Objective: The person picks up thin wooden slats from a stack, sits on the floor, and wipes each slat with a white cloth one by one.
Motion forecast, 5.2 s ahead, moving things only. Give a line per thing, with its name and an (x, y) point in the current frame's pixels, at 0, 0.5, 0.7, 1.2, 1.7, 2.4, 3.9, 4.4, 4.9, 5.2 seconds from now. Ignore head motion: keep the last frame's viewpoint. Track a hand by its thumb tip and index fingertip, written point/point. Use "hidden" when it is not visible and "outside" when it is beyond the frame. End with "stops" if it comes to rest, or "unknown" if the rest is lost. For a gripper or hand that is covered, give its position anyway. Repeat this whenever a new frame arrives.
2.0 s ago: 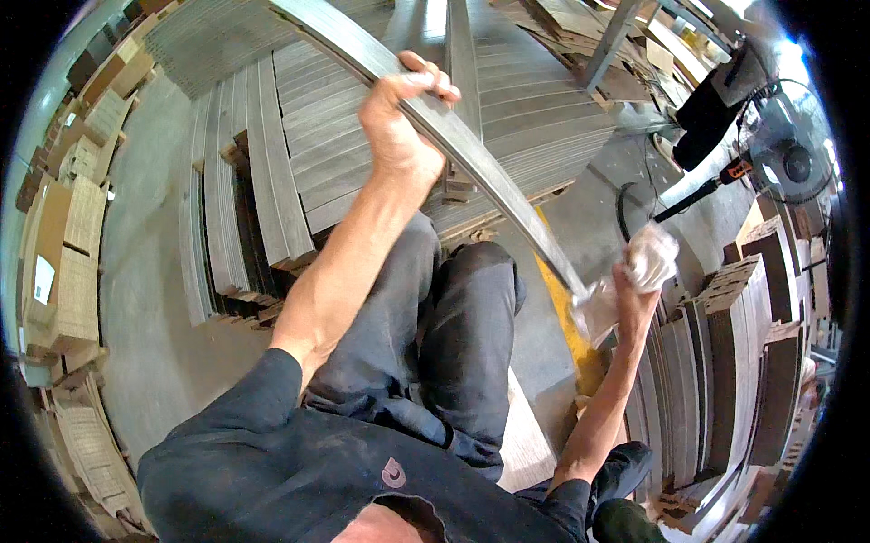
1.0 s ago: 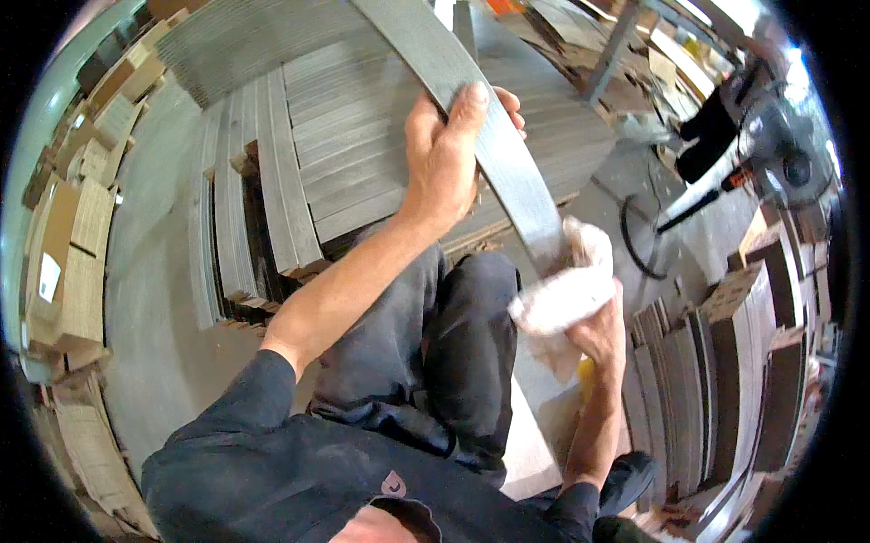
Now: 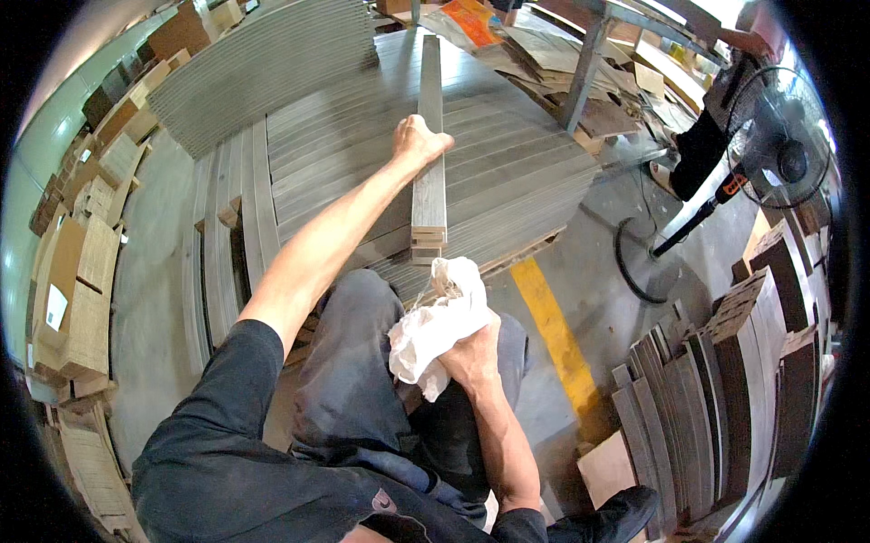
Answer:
white cloth: (438, 319) (439, 314) (421, 306) (576, 380) (611, 423) (519, 297) (522, 291) (650, 378) (499, 276) (560, 328)
thin gray wooden slat: (430, 138) (408, 142) stops
thin gray wooden slat: hidden hidden hidden (627, 436) (641, 470) (596, 369) (473, 262) (353, 205) (367, 202) (342, 191)
left hand: (446, 142)/(421, 132) (459, 147)/(435, 137) (428, 121)/(412, 93) (434, 256)/(456, 243) (457, 275)/(474, 274) (538, 270)/(541, 269) (439, 178)/(476, 186) (288, 137)/(330, 144) (241, 133)/(288, 115) (292, 137)/(333, 99)
right hand: (419, 322)/(438, 299) (420, 320)/(436, 292) (416, 315)/(430, 286) (598, 370)/(606, 371) (630, 417)/(633, 420) (526, 284)/(522, 274) (525, 310)/(547, 287) (644, 369)/(660, 353) (502, 311)/(507, 267) (548, 337)/(564, 304)

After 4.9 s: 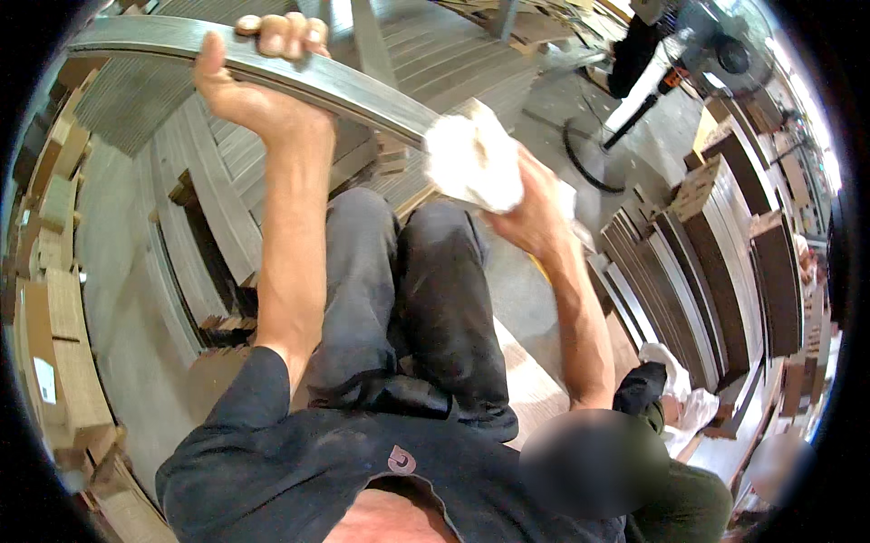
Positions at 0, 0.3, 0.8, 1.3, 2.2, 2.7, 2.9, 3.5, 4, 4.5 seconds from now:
white cloth: (473, 160) (538, 208) (504, 211) (574, 165) (583, 218) (552, 278) (548, 290) (525, 334) (553, 318) (592, 291)
thin gray wooden slat: (347, 90) (316, 84) (199, 67) (463, 225) (346, 71) (374, 51) (374, 59) (366, 64) stops
thin gray wooden slat: hidden hidden hidden hidden hidden hidden hidden (621, 299) (621, 299) (620, 316)
left hand: (204, 57)/(251, 31) (257, 50)/(290, 16) (221, 14)/(246, 39) (337, 343)/(338, 282) (353, 141)/(351, 108) (391, 47)/(364, 53) (391, 56)/(365, 58) (454, 118)/(466, 87) (501, 234)/(508, 229) (509, 245)/(517, 234)
right hand: (483, 195)/(480, 150) (528, 219)/(536, 185) (496, 226)/(487, 208) (599, 113)/(585, 104) (589, 206)/(592, 200) (554, 268)/(560, 259) (549, 281)/(555, 272) (521, 342)/(533, 335) (561, 315)/(568, 307) (593, 302)/(603, 291)

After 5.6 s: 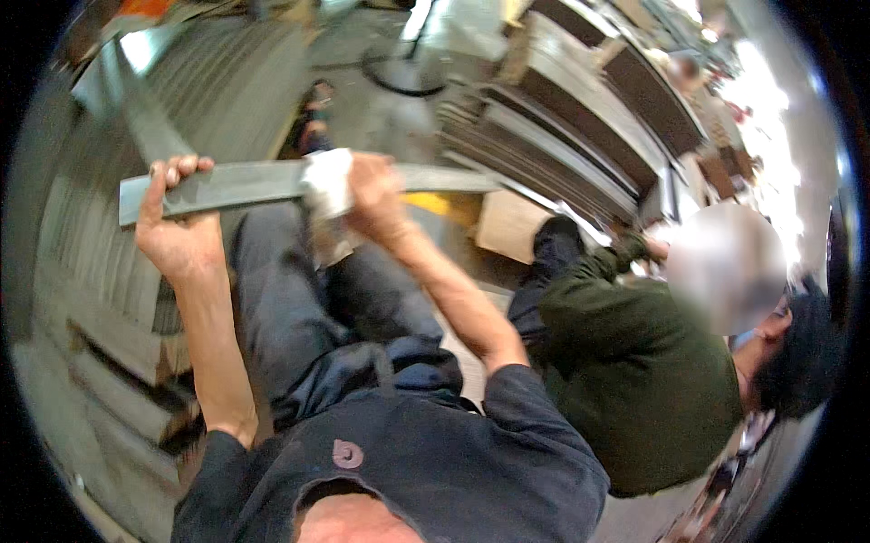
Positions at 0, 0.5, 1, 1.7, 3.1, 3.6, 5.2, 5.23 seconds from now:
white cloth: (329, 187) (326, 178) (375, 203) (350, 150) (348, 196) (374, 214) (354, 206) (360, 198)
thin gray wooden slat: (292, 181) (132, 222) (28, 290) (262, 199) (141, 149) (144, 197) stops
thin gray wooden slat: hidden hidden hidden hidden hidden (430, 153) (423, 193) (427, 197)
left hand: (157, 175)/(159, 179) (259, 177)/(250, 155) unknown
right hand: (340, 193)/(342, 165) (334, 192)/(332, 163) (395, 164)/(396, 142) (379, 100)/(366, 86) (336, 216)/(344, 195) (374, 191)/(381, 184) (339, 198)/(341, 190) (336, 196)/(343, 180)

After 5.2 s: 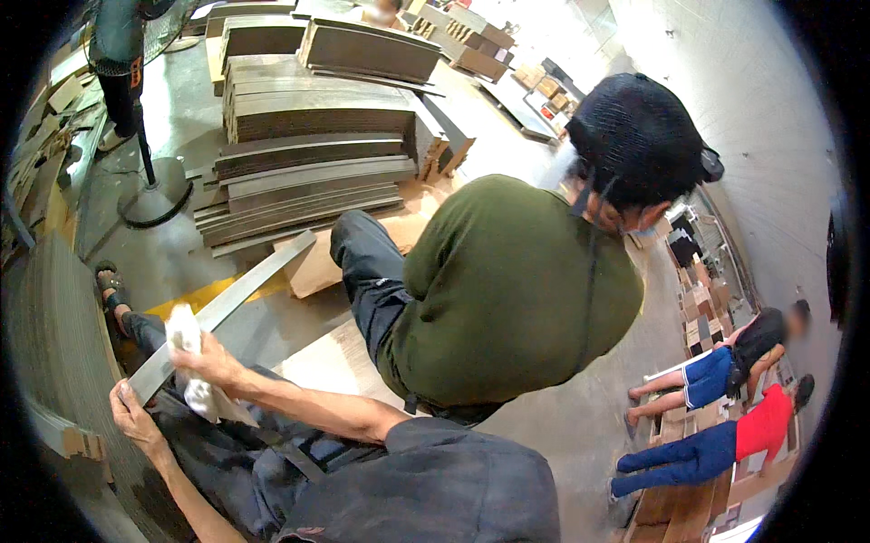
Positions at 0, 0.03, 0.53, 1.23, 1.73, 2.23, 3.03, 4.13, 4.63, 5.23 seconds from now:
white cloth: (190, 356) (188, 347) (203, 347) (216, 313) (189, 329) (187, 290) (156, 179) (192, 480) (193, 430) (206, 372)
thin gray wooden slat: (224, 304) (230, 305) (155, 398) (107, 452) (73, 442) (89, 491) (136, 422) hidden hidden hidden
left hand: (125, 382)/(128, 379) (126, 382)/(130, 378) (104, 419)/(111, 414) unknown
right hand: (175, 360)/(173, 350) (171, 361)/(167, 343) (206, 355)/(193, 335) (217, 321)/(200, 304) (201, 335)/(178, 317) (197, 318)/(185, 286) (180, 162)/(163, 154) (214, 486)/(189, 478) (210, 444)/(195, 435) (211, 363)/(210, 365)

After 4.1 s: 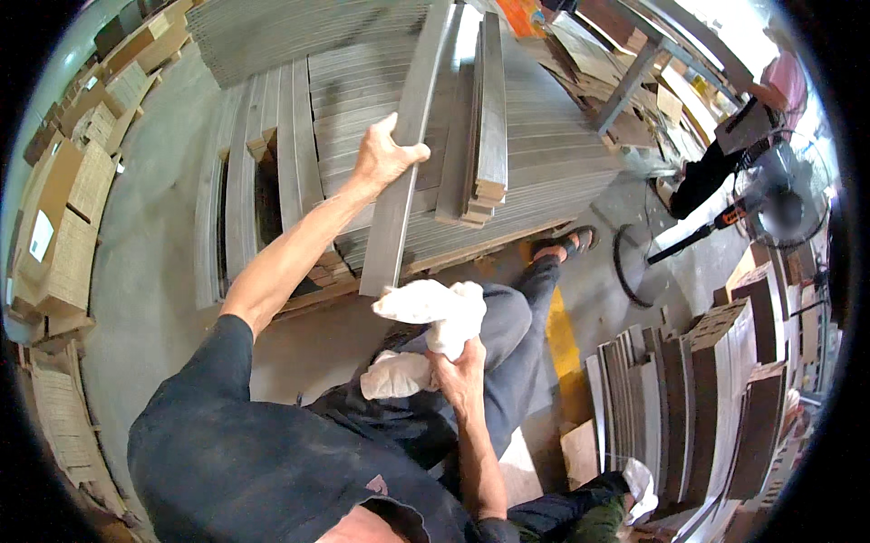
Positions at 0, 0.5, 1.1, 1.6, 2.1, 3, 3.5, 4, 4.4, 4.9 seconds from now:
white cloth: (438, 319) (479, 329) (530, 353) (574, 392) (565, 363) (587, 358) (585, 337) (512, 290) (596, 369) (509, 271)
thin gray wooden slat: (408, 143) (448, 114) (505, 185) stops
thin gray wooden slat: hidden hidden (610, 390) (610, 390) (614, 368) (598, 342) (573, 324) (477, 267) (446, 233) (475, 246)
left hand: (432, 151)/(409, 121) (462, 129)/(441, 123) (451, 154)/(459, 142) (499, 345)/(508, 343) (505, 348)/(514, 343) (550, 260)/(538, 264) (553, 221)/(545, 231) (475, 228)/(486, 233) (347, 127)/(359, 131) (453, 180)/(450, 194)
right hand: (431, 344)/(440, 316) (465, 345)/(473, 329) (540, 361)/(535, 356) (577, 387)/(578, 390) (573, 362)/(570, 360) (562, 354)/(571, 347) (565, 348)/(581, 334) (516, 324)/(529, 316) (575, 382)/(599, 374) (494, 326)/(508, 296)

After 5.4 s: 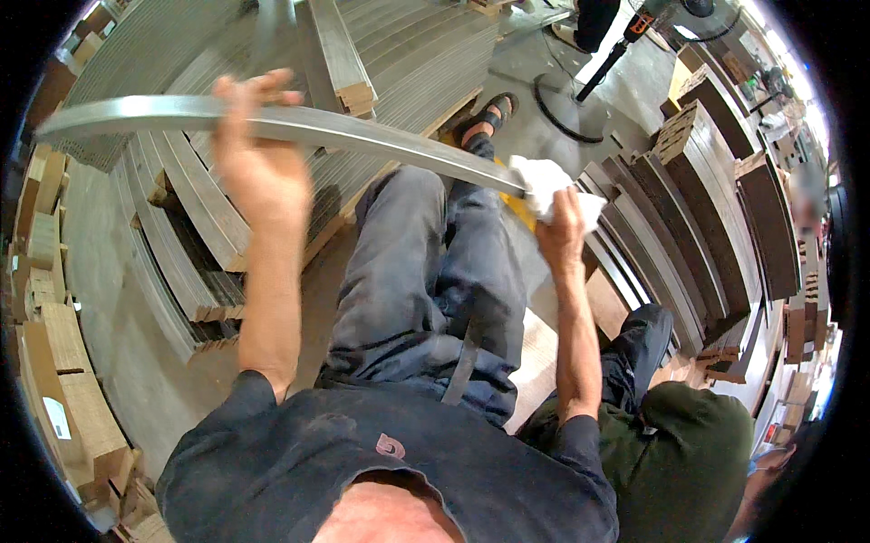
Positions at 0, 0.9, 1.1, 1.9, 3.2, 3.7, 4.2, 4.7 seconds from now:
white cloth: (551, 187) (401, 184) (410, 194) (552, 187) (502, 212) (483, 222) stops
thin gray wooden slat: (299, 125) (507, 121) (524, 149) (507, 176) (386, 64) (244, 56) (298, 49) (319, 81)
left hand: (253, 95)/(247, 84) (378, 237)/(383, 198) (347, 262)/(357, 217) (359, 312)/(375, 248) (314, 275)/(360, 224) (272, 128)/(279, 119) (319, 84)/(322, 97) (310, 94)/(302, 104)
right hand: (536, 207)/(545, 197) (416, 228)/(394, 206) (442, 210)/(426, 193) (620, 161)/(581, 130) (503, 189)/(515, 175) (480, 207)/(496, 189) (480, 211)/(495, 194) (478, 210)/(492, 197)

